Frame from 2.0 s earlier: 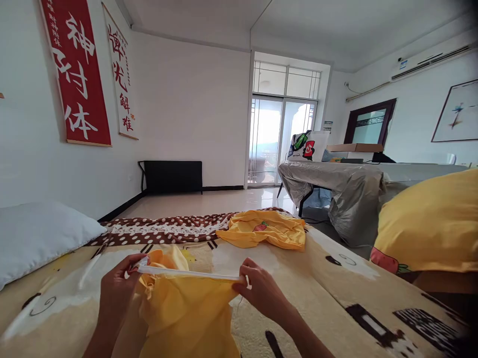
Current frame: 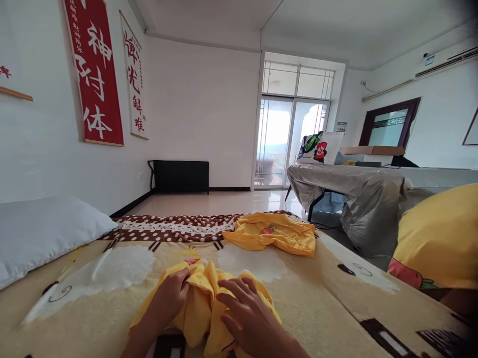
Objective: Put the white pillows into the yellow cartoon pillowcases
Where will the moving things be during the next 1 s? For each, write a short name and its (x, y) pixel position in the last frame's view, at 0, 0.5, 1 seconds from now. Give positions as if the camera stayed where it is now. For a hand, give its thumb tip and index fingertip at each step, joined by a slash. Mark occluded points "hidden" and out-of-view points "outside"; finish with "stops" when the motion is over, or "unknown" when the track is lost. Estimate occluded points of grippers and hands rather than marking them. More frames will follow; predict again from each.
yellow cartoon pillowcase: (203, 303) (201, 293) (187, 295)
left hand: (191, 280)/(195, 287) (176, 262)/(176, 263) (124, 277)/(125, 277)
right hand: (223, 317)/(215, 305) (221, 311)/(225, 308) (245, 292)/(238, 258)

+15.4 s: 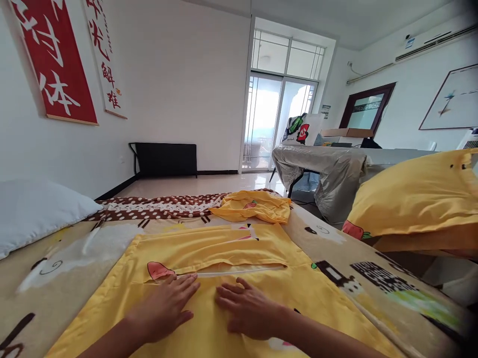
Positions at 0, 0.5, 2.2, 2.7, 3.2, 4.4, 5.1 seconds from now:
yellow cartoon pillowcase: (213, 293) (212, 298) (218, 303) (219, 307) (218, 306) (211, 295) (208, 298)
left hand: (194, 315)/(203, 286) (153, 306)/(163, 288) unknown
right hand: (227, 332)/(212, 302) (266, 273)/(261, 271) (271, 320)/(265, 290) (292, 302)/(284, 279) (279, 281)/(275, 262) (218, 234)/(214, 235) (212, 238)/(210, 237)

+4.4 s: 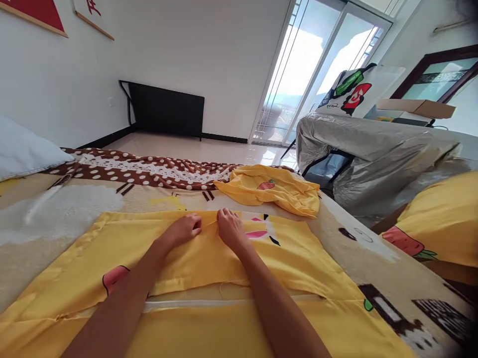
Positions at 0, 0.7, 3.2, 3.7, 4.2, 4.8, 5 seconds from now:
yellow cartoon pillowcase: (205, 303) (200, 307) outside outside outside outside outside
left hand: (199, 228)/(199, 230) (205, 225)/(206, 222) unknown
right hand: (223, 222)/(218, 221) (215, 227)/(212, 223) outside outside outside (235, 324)/(226, 321) (229, 324)/(228, 322)

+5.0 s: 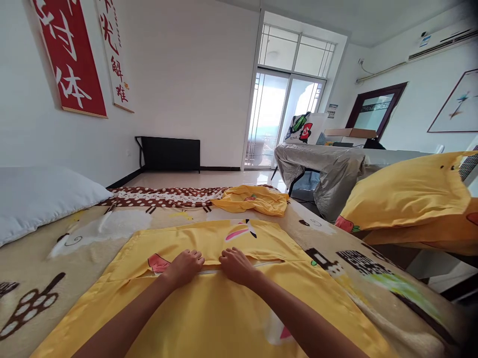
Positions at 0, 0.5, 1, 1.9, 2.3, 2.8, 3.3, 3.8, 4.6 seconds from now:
left hand: (194, 264)/(198, 267) (165, 268)/(167, 271) (157, 268)/(169, 270) (133, 232)/(134, 229) (204, 233)/(204, 228) (147, 237)/(146, 235) (210, 233)/(209, 228) (204, 231)/(202, 225) (170, 233)/(167, 228)
right hand: (222, 263)/(222, 266) (258, 255)/(259, 259) (264, 258)/(265, 263) (271, 230)/(271, 225) (215, 231)/(217, 225) (276, 234)/(277, 228) (214, 233)/(211, 230) (225, 231)/(224, 226) (253, 230)/(253, 225)

